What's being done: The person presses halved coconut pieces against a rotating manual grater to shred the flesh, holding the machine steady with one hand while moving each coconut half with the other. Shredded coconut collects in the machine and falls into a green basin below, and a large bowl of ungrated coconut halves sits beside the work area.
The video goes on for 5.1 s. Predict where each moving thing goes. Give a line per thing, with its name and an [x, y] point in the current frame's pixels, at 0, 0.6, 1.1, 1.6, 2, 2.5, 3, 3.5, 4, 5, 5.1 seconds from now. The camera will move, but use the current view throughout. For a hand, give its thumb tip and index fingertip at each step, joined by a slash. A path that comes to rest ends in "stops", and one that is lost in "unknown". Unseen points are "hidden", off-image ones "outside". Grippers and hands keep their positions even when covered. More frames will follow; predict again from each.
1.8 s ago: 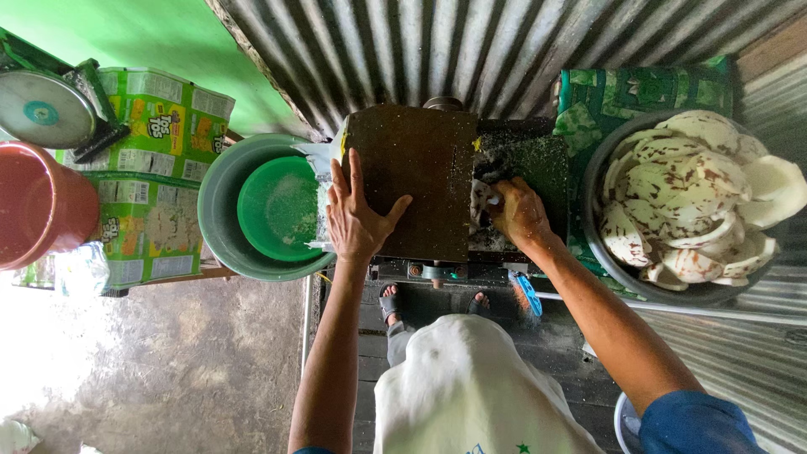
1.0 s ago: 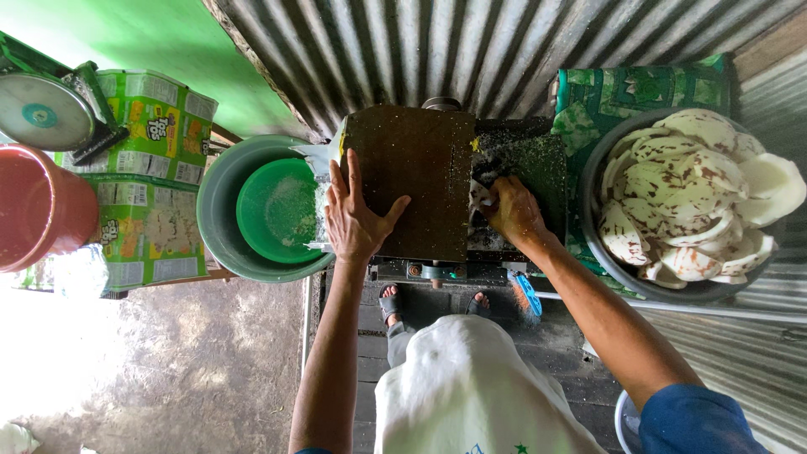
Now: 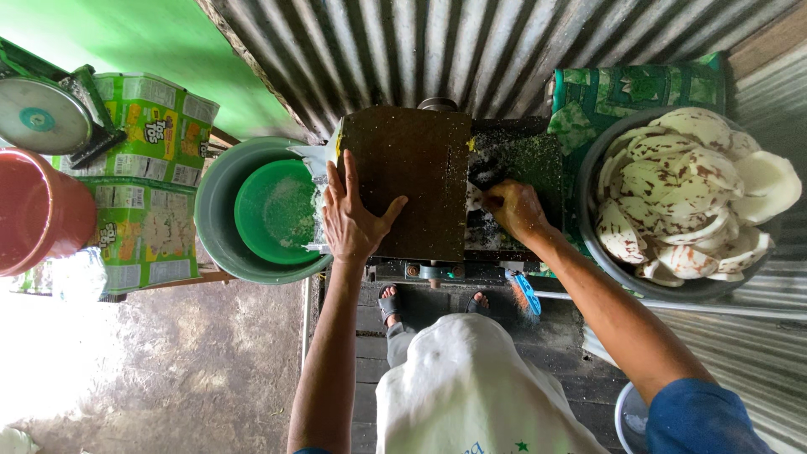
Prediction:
brown-speckled coconut piece: [618, 233] [618, 233] [618, 233] [618, 233] [618, 233] [618, 233] [618, 233] [613, 233] [540, 204] [485, 204] [486, 204]
right hand: [491, 204]/[488, 197] [482, 200]/[480, 193] [482, 199]/[476, 191] [481, 195]/[476, 188] [476, 195]/[470, 188] [472, 191]/[475, 186] [512, 186]/[516, 181] [599, 246]/[613, 239] [550, 204]/[541, 177] [490, 213]/[490, 183] [490, 212]/[489, 182]

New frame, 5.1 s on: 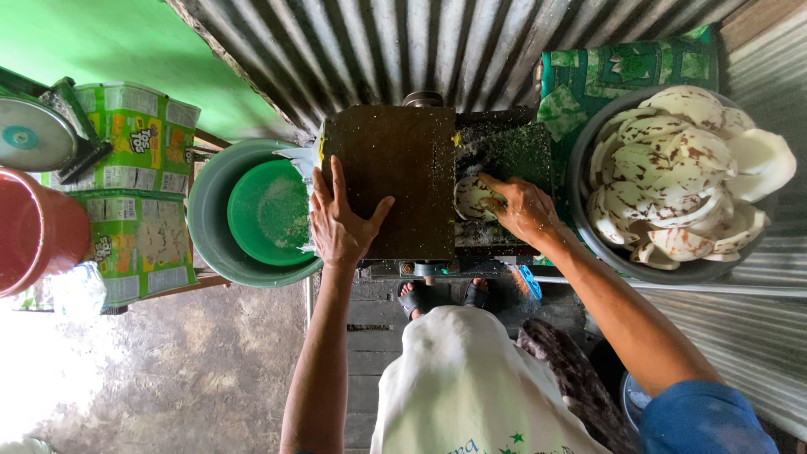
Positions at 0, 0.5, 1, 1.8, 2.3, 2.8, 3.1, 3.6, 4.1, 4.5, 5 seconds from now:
brown-speckled coconut piece: [477, 197] [477, 200] [504, 197] [514, 193] [502, 192] [502, 189] [499, 189] [504, 189] [504, 189] [498, 191] [494, 193]
left hand: [392, 199]/[329, 156] [394, 203]/[327, 158] [411, 223]/[359, 162] [415, 229]/[369, 164] [403, 229]/[355, 163] [403, 228]/[354, 164] [405, 227]/[358, 162] [410, 226]/[362, 162] [407, 226]/[359, 162] [402, 225]/[355, 162] [400, 227]/[353, 163]
right hand: [483, 204]/[480, 173] [482, 207]/[475, 182] [513, 207]/[529, 180] [515, 199]/[535, 178] [523, 202]/[520, 174] [518, 202]/[517, 177] [515, 199]/[519, 175] [533, 200]/[523, 174] [518, 200]/[521, 170] [505, 202]/[514, 181] [513, 202]/[508, 180]

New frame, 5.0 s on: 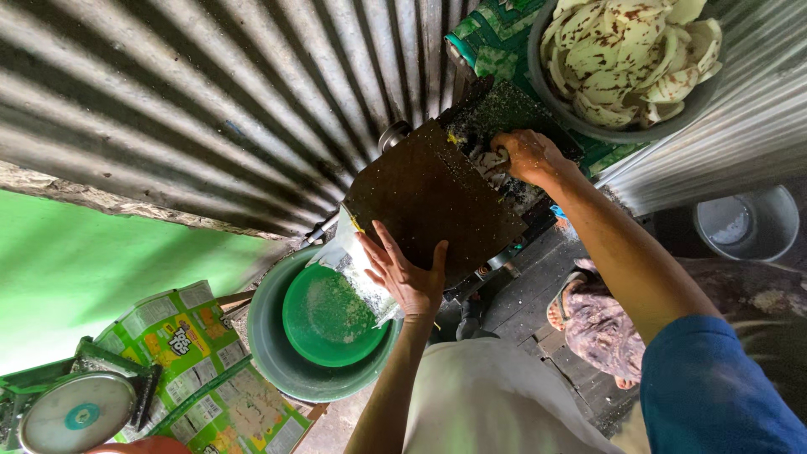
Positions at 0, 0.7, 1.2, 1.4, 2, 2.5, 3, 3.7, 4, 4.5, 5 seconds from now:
brown-speckled coconut piece: [494, 163] [500, 158] [495, 160] [493, 161] [473, 171] [462, 180] [465, 173] [461, 183] stops
left hand: [446, 243]/[373, 223] [452, 238]/[380, 217] [451, 238]/[378, 217] [451, 240]/[379, 218] [427, 248]/[357, 228] [420, 250]/[351, 230] [424, 249]/[355, 233] [420, 255]/[343, 246] stops
right hand: [510, 160]/[492, 147] [502, 165]/[503, 141] [504, 159]/[503, 141] [508, 158]/[502, 143] [488, 161]/[472, 150] [482, 166]/[465, 158] [483, 166]/[472, 157] [469, 175]/[461, 171] [468, 176]/[465, 168] [471, 169]/[465, 164] [469, 171]/[459, 168]

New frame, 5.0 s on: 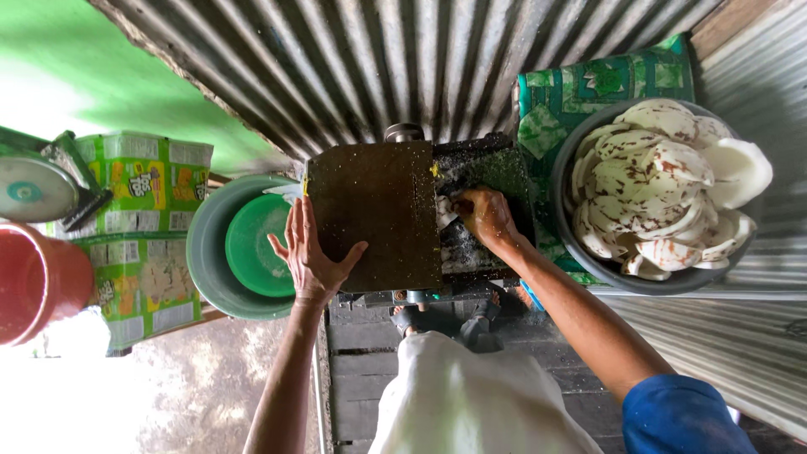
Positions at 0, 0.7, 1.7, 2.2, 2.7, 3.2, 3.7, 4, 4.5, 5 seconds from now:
oval speckled coconut piece: [594, 233] [594, 233] [594, 233] [594, 233] [592, 233] [573, 215] [476, 211] [463, 210] [456, 209] [485, 230]
left hand: [365, 245]/[302, 198] [366, 245]/[300, 198] [356, 232]/[284, 216] [350, 232]/[274, 215] [343, 231]/[271, 217] [346, 229]/[275, 215] [355, 229]/[280, 215] stops
right hand: [462, 205]/[455, 197] [458, 208]/[452, 201] [462, 206]/[452, 203] [451, 198]/[447, 214] [582, 253]/[591, 239] [601, 213]/[600, 191] [485, 211]/[482, 187] [477, 210]/[469, 192] [466, 206]/[458, 189] [500, 235]/[497, 215]

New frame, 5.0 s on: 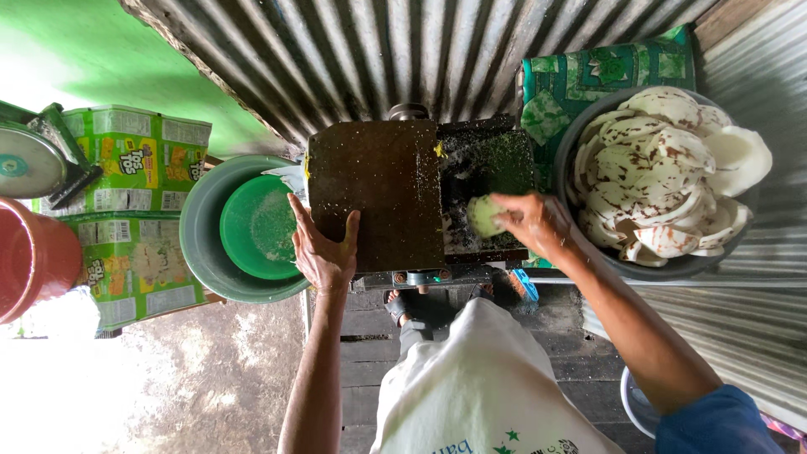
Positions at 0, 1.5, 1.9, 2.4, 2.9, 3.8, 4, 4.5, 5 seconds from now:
oval speckled coconut piece: [487, 214] [460, 192] [458, 193] [460, 189] [458, 194] [457, 194] [457, 193] [454, 201] [453, 203]
right hand: [499, 221]/[496, 202] [472, 194]/[468, 178] [463, 199]/[460, 177] [458, 198]/[461, 169] [478, 200]/[471, 187] [470, 202]/[467, 183] [467, 196]/[467, 183] [468, 202]/[464, 193] [467, 202]/[461, 193]

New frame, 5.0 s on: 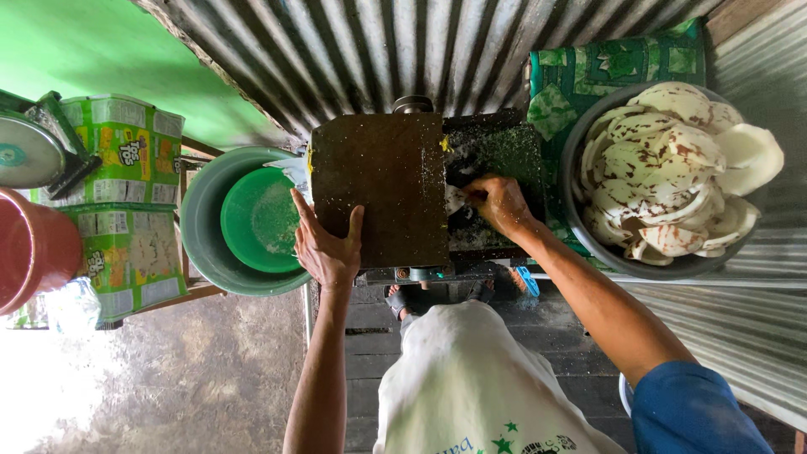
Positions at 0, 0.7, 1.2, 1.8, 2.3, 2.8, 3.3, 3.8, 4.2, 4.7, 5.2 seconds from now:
large white coconut piece: [749, 159] [749, 159] [749, 159] [737, 158] [772, 140] [548, 172] [488, 192] [486, 189] [469, 183] [482, 196] [469, 197]
left hand: [362, 208]/[287, 192] [362, 208]/[286, 191] [357, 208]/[280, 192] [349, 210]/[276, 192] [345, 209]/[283, 193] [354, 206]/[296, 191] stops
right hand: [471, 197]/[465, 188] [465, 196]/[460, 191] [459, 198]/[452, 196] [732, 168]/[774, 150] [796, 153]/outside [560, 173]/[550, 148] [498, 204]/[504, 192] [503, 178]/[494, 166] [475, 193]/[480, 164] [493, 187]/[482, 179] [480, 205]/[478, 182]

